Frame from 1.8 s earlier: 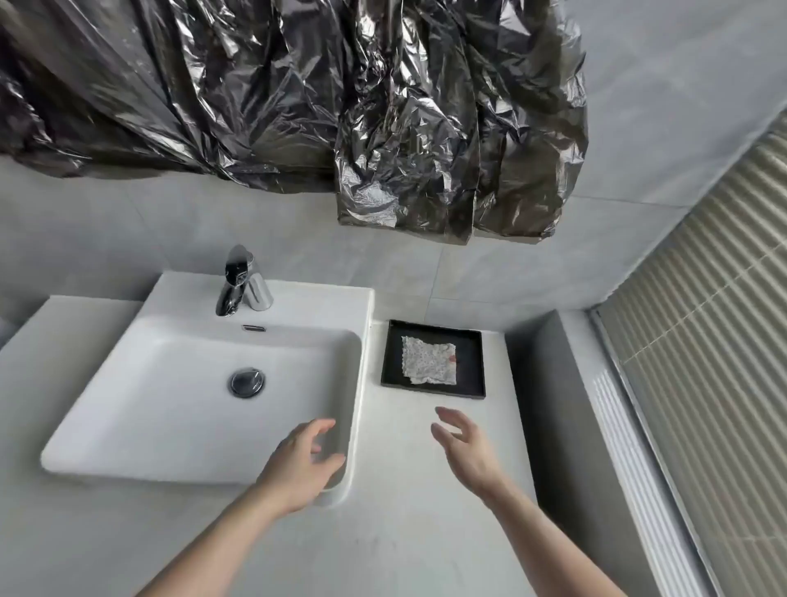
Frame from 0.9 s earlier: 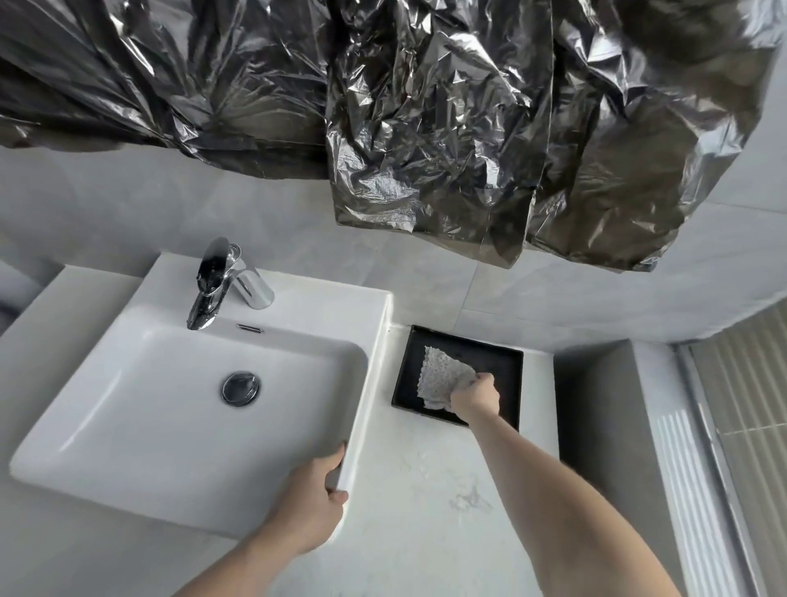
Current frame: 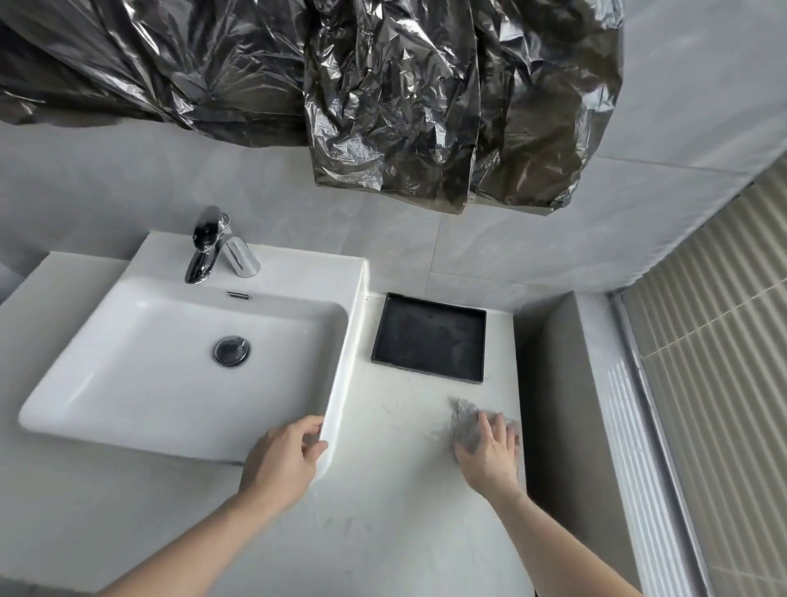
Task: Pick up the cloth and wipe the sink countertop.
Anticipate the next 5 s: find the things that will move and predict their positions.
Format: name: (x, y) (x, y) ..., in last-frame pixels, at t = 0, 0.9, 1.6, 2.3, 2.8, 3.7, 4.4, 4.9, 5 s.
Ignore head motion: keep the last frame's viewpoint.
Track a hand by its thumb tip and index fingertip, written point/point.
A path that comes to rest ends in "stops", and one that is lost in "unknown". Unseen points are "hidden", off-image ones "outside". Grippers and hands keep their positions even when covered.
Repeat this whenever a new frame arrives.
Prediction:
small gray cloth: (480, 426) (477, 411) (384, 413) (374, 401) (481, 420) (427, 444) (359, 445) (472, 451) (430, 448)
left hand: (323, 439)/(327, 421) (267, 547)/(208, 475) (267, 548)/(212, 474) (267, 548)/(214, 474) (266, 547)/(212, 474) (268, 544)/(220, 483) (248, 539)/(221, 499) stops
right hand: (461, 442)/(484, 414) (471, 431)/(482, 402) (384, 439)/(386, 405) (357, 422)/(372, 389) (464, 437)/(485, 413) (418, 460)/(434, 429) (344, 466)/(354, 428) (451, 463)/(470, 435) (409, 462)/(426, 429)

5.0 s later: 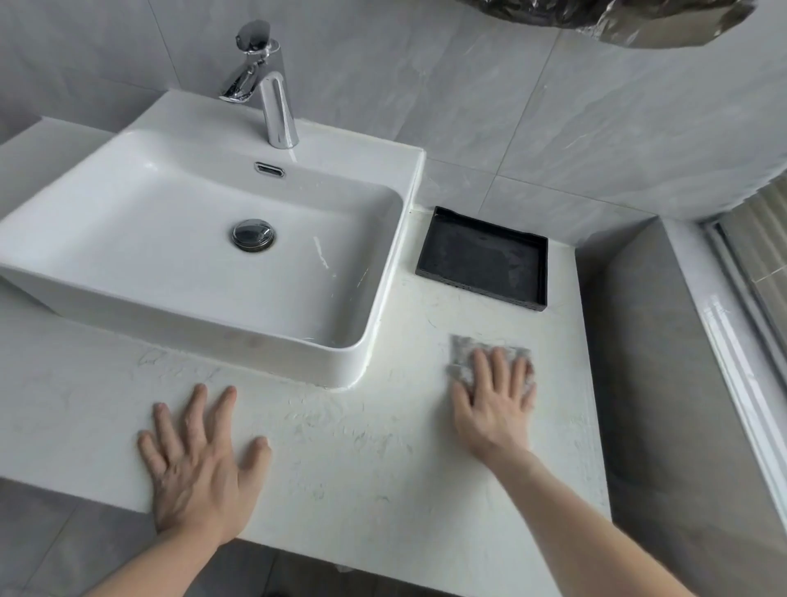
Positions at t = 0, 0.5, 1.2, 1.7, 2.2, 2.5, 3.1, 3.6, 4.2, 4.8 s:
small gray cloth: (489, 364) (518, 354) (409, 356) (500, 368) (487, 392) (548, 405) (470, 397) (486, 400) (542, 410) (478, 398)
right hand: (460, 382)/(479, 349) (506, 372)/(520, 340) (388, 376)/(403, 337) (499, 380)/(501, 354) (467, 408)/(484, 370) (521, 415)/(546, 384) (450, 415)/(462, 373) (450, 403)/(475, 367) (540, 417)/(547, 390) (470, 407)/(478, 372)

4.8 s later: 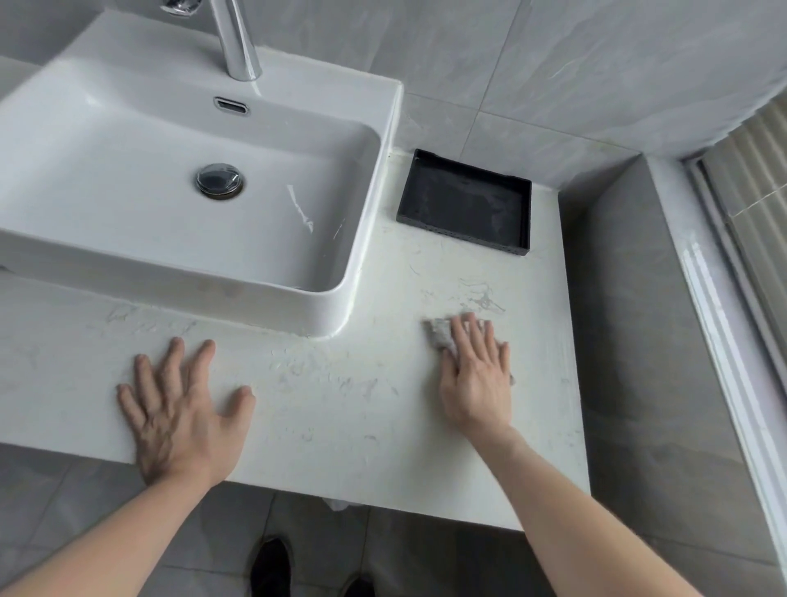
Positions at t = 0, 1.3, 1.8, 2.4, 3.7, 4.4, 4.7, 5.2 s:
small gray cloth: (461, 341) (464, 382) (522, 410) (373, 441) (532, 433) (376, 429) (276, 429) (404, 382)
left hand: (241, 392)/(204, 348) (241, 392)/(205, 349) (242, 391)/(204, 348) (241, 393)/(204, 349) (242, 393)/(204, 350) (227, 406)/(212, 358) (75, 387)/(83, 340) (32, 361)/(11, 317)
right hand: (454, 350)/(461, 316) (461, 398)/(466, 357) (510, 427)/(511, 386) (345, 464)/(353, 412) (501, 447)/(520, 404) (348, 436)/(383, 396) (251, 448)/(271, 396) (376, 379)/(413, 351)

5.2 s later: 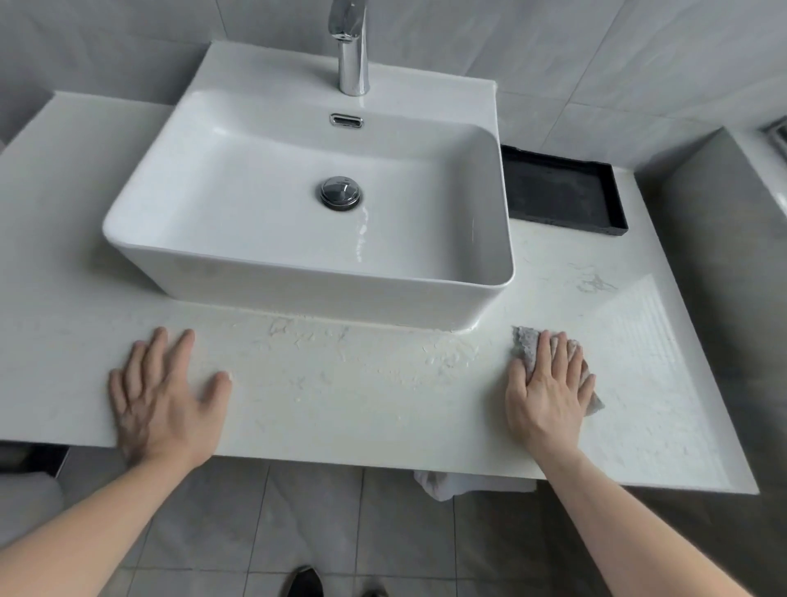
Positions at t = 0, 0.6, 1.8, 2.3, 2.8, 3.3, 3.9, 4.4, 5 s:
small gray cloth: (552, 363) (397, 377) (459, 363) (394, 357) (428, 361) (388, 349) (319, 347) (323, 348) (227, 339)
left hand: (216, 378)/(185, 339) (217, 377)/(185, 337) (218, 376)/(185, 337) (218, 377)/(184, 336) (217, 377)/(185, 336) (217, 380)/(184, 338) (222, 384)/(193, 344) (22, 351)/(29, 307) (17, 352)/(6, 307)
right hand: (525, 363)/(551, 334) (372, 398)/(381, 351) (444, 381)/(458, 337) (360, 370)/(397, 332) (414, 385)/(433, 340) (360, 366)/(394, 329) (298, 366)/(322, 324) (308, 363)/(333, 325) (194, 356)/(235, 314)

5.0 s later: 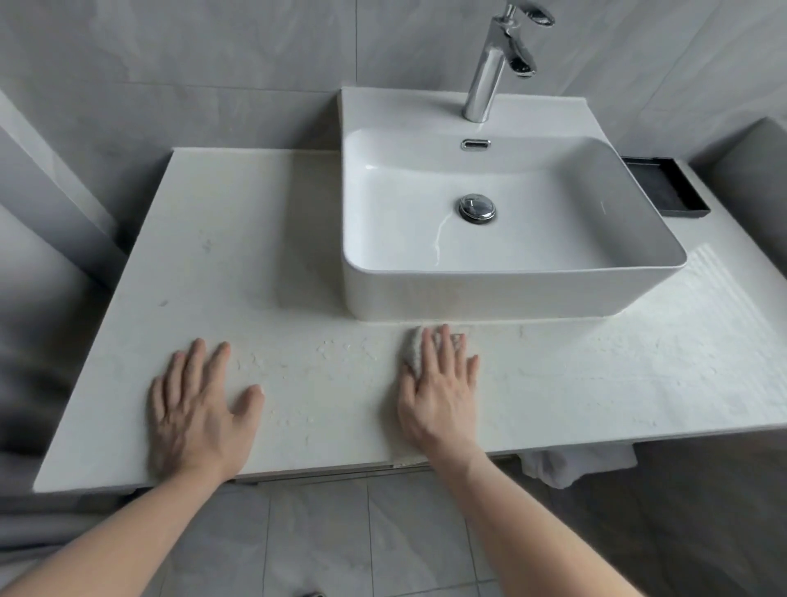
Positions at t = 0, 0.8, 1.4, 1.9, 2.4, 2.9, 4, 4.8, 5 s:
small gray cloth: (433, 350) (485, 338) (522, 364) (520, 379) (454, 395) (419, 388) (294, 395) (363, 385) (208, 382)
left hand: (251, 390)/(221, 350) (248, 389)/(219, 348) (249, 389)/(219, 350) (250, 390)/(220, 350) (249, 391)/(219, 350) (248, 389)/(218, 349) (232, 387)/(229, 355) (108, 349)/(105, 329) (111, 349)/(110, 337)
right hand: (409, 369)/(431, 327) (458, 347)/(492, 320) (508, 387)/(518, 340) (503, 397)/(524, 353) (457, 422)/(447, 377) (399, 420)/(416, 366) (271, 429)/(294, 375) (337, 395)/(372, 364) (176, 407)/(216, 361)

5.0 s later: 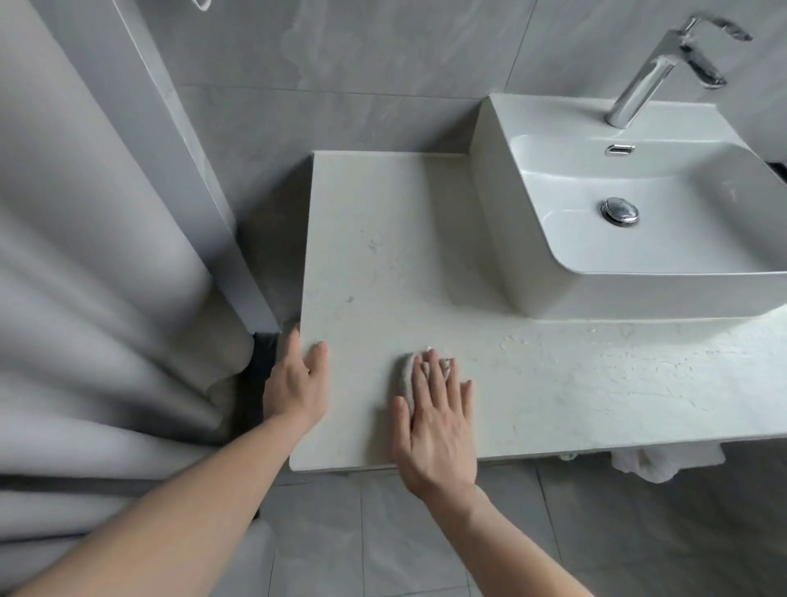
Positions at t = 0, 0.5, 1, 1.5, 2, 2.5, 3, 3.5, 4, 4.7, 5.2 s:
small gray cloth: (424, 374) (462, 390) (386, 383) (465, 396) (564, 343) (463, 360) (677, 333) (468, 346) (607, 341) (443, 339) (470, 334)
right hand: (405, 396)/(422, 355) (460, 420)/(463, 373) (370, 417)/(379, 365) (460, 431)/(463, 378) (540, 357)/(563, 332) (483, 391)/(464, 341) (661, 339)/(686, 325) (460, 377)/(461, 329) (609, 360)/(605, 329) (430, 368)/(436, 323) (479, 363)/(466, 322)

